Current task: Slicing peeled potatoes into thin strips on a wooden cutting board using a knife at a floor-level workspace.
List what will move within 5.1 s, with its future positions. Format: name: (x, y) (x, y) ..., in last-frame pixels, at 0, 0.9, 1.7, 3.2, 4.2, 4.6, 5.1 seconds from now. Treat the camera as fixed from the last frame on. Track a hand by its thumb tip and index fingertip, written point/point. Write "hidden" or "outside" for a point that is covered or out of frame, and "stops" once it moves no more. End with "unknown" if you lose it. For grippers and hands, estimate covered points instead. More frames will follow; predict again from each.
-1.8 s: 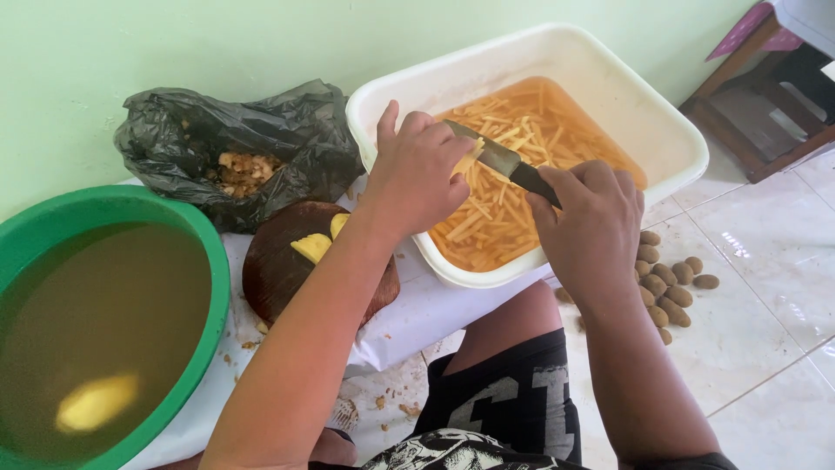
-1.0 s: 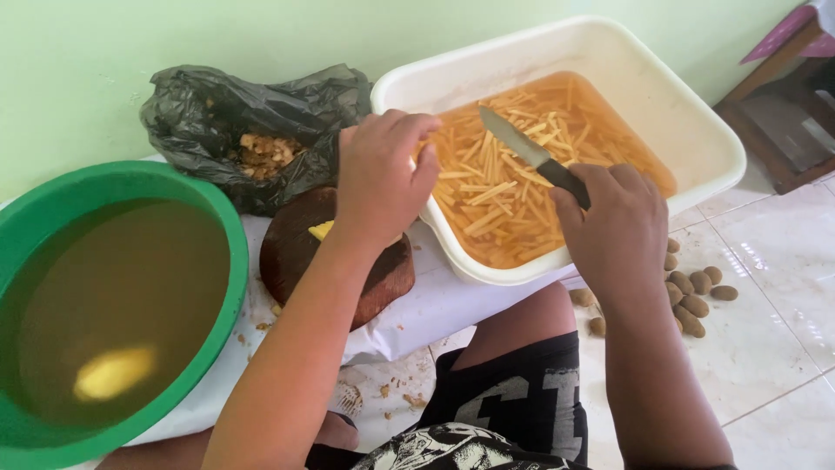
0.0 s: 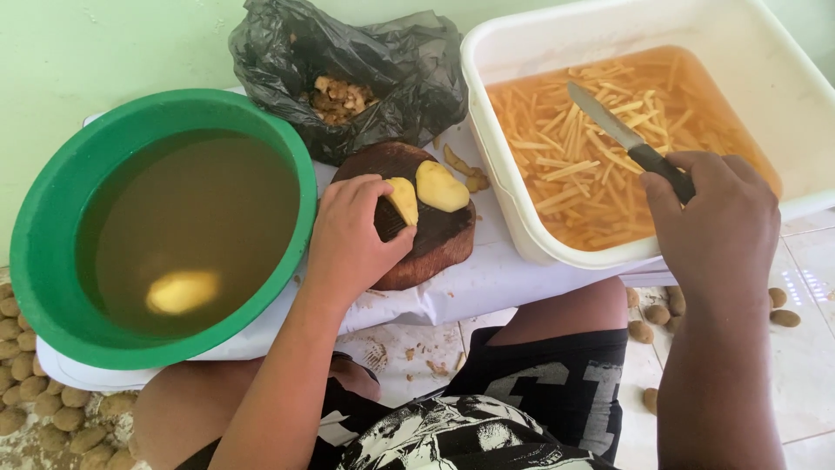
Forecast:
black-handled kitchen knife: (629, 140) (656, 121) (404, 250) (394, 244) (381, 236) (395, 244) (388, 251)
peeled potato slice: hidden (384, 224) (374, 232) (366, 234) (365, 236) stops
left hand: (407, 232)/(390, 191) (402, 240)/(377, 190) (384, 258)/(371, 234) (373, 260)/(366, 237) (373, 261)/(364, 242) (371, 261)/(365, 243) (370, 261)/(363, 249)
right hand: (656, 181)/(677, 164) (680, 182)/(702, 160) (445, 289)/(433, 260) (439, 304)/(430, 263) (426, 292)/(415, 244) (440, 298)/(430, 259) (437, 306)/(424, 267)

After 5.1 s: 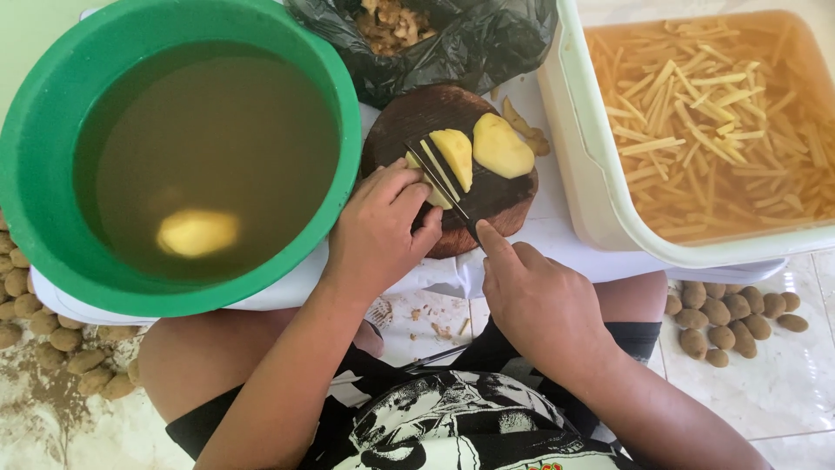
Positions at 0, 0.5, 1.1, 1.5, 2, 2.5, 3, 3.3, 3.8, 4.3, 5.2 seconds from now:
right hand: (497, 265)/(490, 222) (494, 259)/(493, 216) (506, 267)/(494, 218) (516, 262)/(503, 213) (502, 260)/(498, 217) (510, 269)/(496, 223) (504, 273)/(488, 218) (511, 286)/(494, 229) (507, 277)/(496, 221) (507, 279)/(489, 229) (506, 278)/(507, 232)

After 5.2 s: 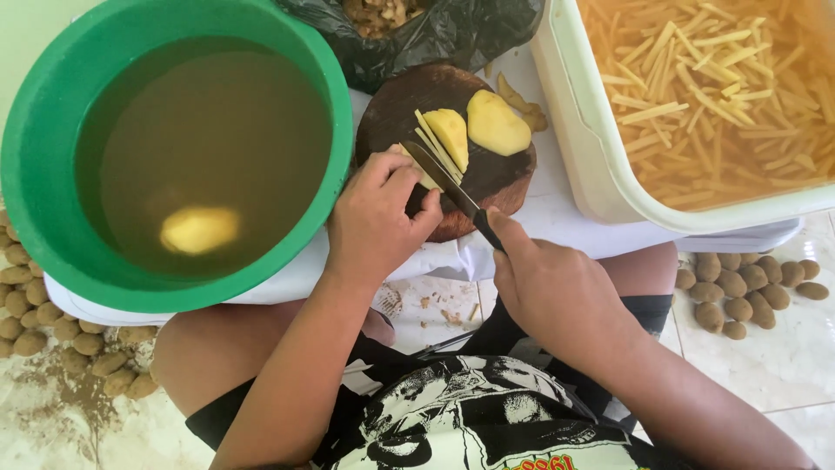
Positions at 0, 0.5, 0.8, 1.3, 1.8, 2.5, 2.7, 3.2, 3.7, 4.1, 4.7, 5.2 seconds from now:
black-handled kitchen knife: (455, 193) (458, 189) (451, 193) (447, 193) (449, 194) (446, 197) (452, 195) (458, 203) (447, 197) (444, 197) (469, 195) (477, 189)
peeled potato slice: (415, 167) (417, 169) (419, 171) (417, 172) (419, 174) (417, 176) (416, 175) (416, 173) (417, 177) (412, 174) (416, 175) (430, 159)
left hand: (427, 193)/(417, 175) (428, 197)/(417, 178) (426, 197)/(419, 173) (426, 200)/(421, 171) (426, 200)/(420, 178) (426, 201)/(420, 182) (428, 199)/(418, 182) (423, 197)/(416, 182) (422, 201)/(418, 178) (422, 199)/(419, 175) (422, 196)/(414, 179) (433, 200)/(431, 164)
right hand: (503, 262)/(502, 216) (506, 253)/(499, 207) (505, 254)/(494, 210) (501, 260)/(491, 213) (503, 261)/(491, 213) (502, 270)/(484, 213) (495, 258)/(496, 212) (514, 275)/(506, 222) (502, 266)/(491, 216) (506, 271)/(488, 213) (511, 258)/(512, 209) (530, 254)/(522, 212)

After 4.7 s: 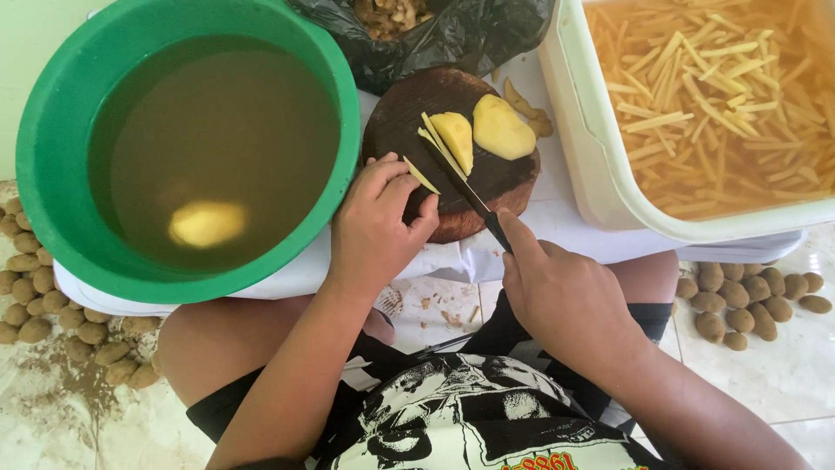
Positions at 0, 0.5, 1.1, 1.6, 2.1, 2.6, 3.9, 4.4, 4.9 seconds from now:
black-handled kitchen knife: (471, 197) (479, 192) (501, 175) (567, 66) (565, 73) (565, 79) (450, 216) (463, 191) (448, 207)
peeled potato slice: (419, 176) (433, 161) hidden hidden hidden hidden hidden hidden hidden
peeled potato slice: hidden hidden hidden hidden hidden (459, 153) (407, 237) (425, 193) (417, 185)
left hand: (425, 197)/(417, 180) (435, 201)/(435, 165) (445, 163)/(457, 147) (436, 158)/(453, 144) (446, 144)/(448, 142) (441, 145)/(445, 139) (388, 252)/(393, 245) (416, 196)/(416, 196) (431, 209)/(404, 182)
right hand: (511, 261)/(514, 212) (531, 257)/(524, 215) (556, 248)/(539, 193) (618, 142)/(619, 97) (613, 149)/(618, 102) (611, 154)/(618, 104) (501, 271)/(488, 232) (509, 243)/(501, 213) (495, 263)/(487, 230)

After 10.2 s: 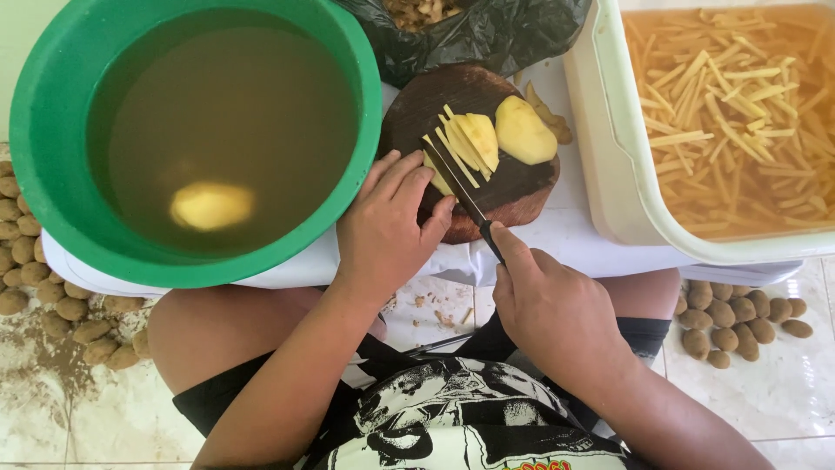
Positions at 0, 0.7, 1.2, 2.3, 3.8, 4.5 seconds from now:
black-handled kitchen knife: (467, 200) (464, 199) (481, 213) (477, 205) (513, 178) (578, 102)
left hand: (445, 202)/(429, 172) (444, 202)/(431, 165) (444, 202)/(427, 173) (439, 197)/(428, 168) (449, 153)/(464, 126) (453, 151)/(461, 146)
right hand: (509, 270)/(506, 223) (510, 283)/(500, 228) (525, 283)/(526, 236) (513, 276)/(518, 221) (562, 244)/(545, 194) (629, 184)/(626, 133)

